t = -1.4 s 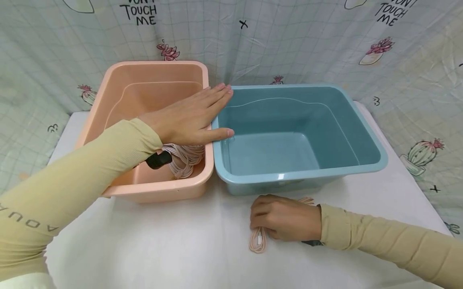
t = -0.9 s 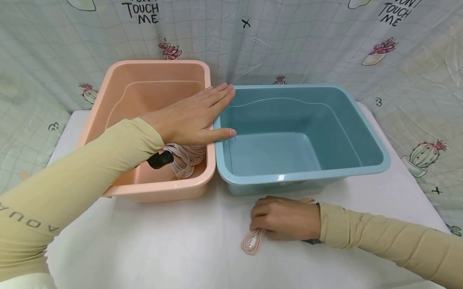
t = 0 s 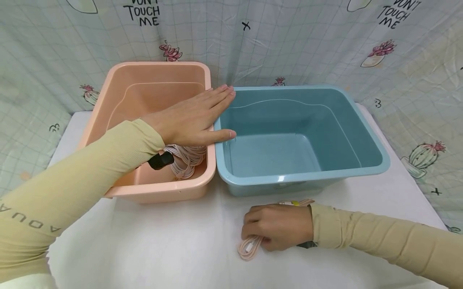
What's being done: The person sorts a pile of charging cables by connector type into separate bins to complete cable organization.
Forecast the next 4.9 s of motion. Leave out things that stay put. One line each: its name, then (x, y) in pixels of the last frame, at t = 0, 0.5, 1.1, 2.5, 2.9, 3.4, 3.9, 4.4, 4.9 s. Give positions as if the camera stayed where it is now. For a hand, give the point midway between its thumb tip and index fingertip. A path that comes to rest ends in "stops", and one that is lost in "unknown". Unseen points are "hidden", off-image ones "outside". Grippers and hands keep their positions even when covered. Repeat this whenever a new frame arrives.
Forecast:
coiled pink charging cable: (252, 243) (251, 243) (257, 234) (264, 130) (268, 111) (271, 99) (272, 101) (269, 110) (269, 114)
right hand: (254, 243) (253, 245) (252, 238) (262, 138) (266, 113) (267, 102) (267, 102) (265, 111) (263, 117)

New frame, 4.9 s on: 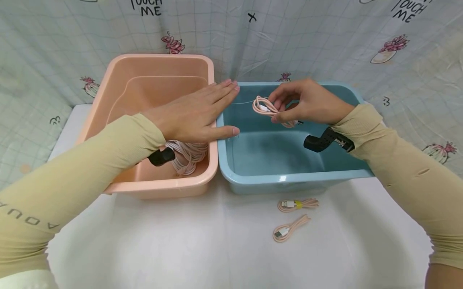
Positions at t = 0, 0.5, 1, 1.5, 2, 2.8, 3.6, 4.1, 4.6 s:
coiled pink charging cable: (275, 111) (264, 135) (252, 156) stops
right hand: (269, 113) (269, 109) (270, 109) (274, 110) (279, 133) (284, 194) (280, 238) (281, 239) (282, 242)

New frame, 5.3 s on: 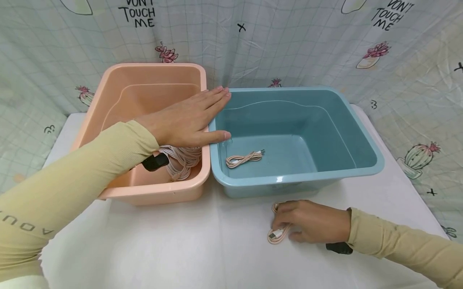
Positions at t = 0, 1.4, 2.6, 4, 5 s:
coiled pink charging cable: (282, 231) (281, 234) (279, 233) (265, 229) (261, 221)
right hand: (282, 236) (279, 237) (275, 236) (259, 236) (260, 225)

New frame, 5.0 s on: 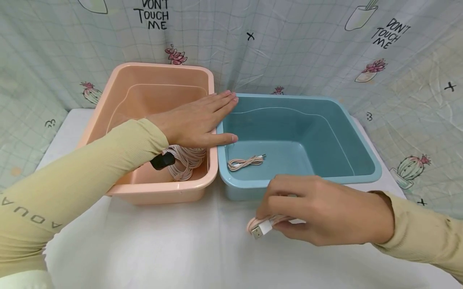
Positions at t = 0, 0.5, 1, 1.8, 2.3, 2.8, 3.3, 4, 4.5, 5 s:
coiled pink charging cable: (271, 222) (276, 191) (277, 161) (275, 134) (272, 126) (265, 123) (264, 124) (261, 125) (248, 147) (248, 147)
right hand: (269, 226) (269, 197) (271, 167) (270, 138) (266, 129) (260, 125) stops

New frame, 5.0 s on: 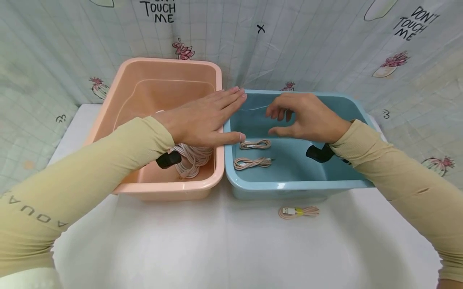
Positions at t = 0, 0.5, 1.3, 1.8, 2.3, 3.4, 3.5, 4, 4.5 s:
right hand: (269, 126) (278, 133) (289, 157) (289, 187) (281, 218) (280, 230) (281, 228) (287, 219) (293, 221)

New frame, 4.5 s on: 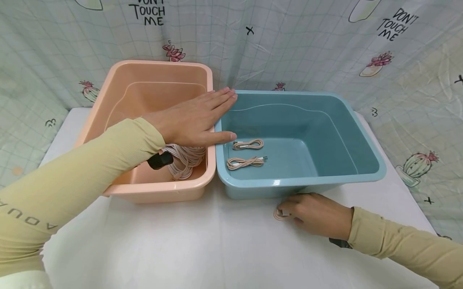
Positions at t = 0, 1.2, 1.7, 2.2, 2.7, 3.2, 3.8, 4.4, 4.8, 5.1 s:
pink cable with yellow band: (285, 213) (276, 227) (274, 228) (268, 232) (261, 240) (250, 244) (223, 245) (250, 194) (263, 156) (269, 142)
right hand: (285, 218) (275, 225) (273, 229) (268, 232) (262, 237) (258, 239) (261, 228) (268, 192) (274, 159) (275, 147)

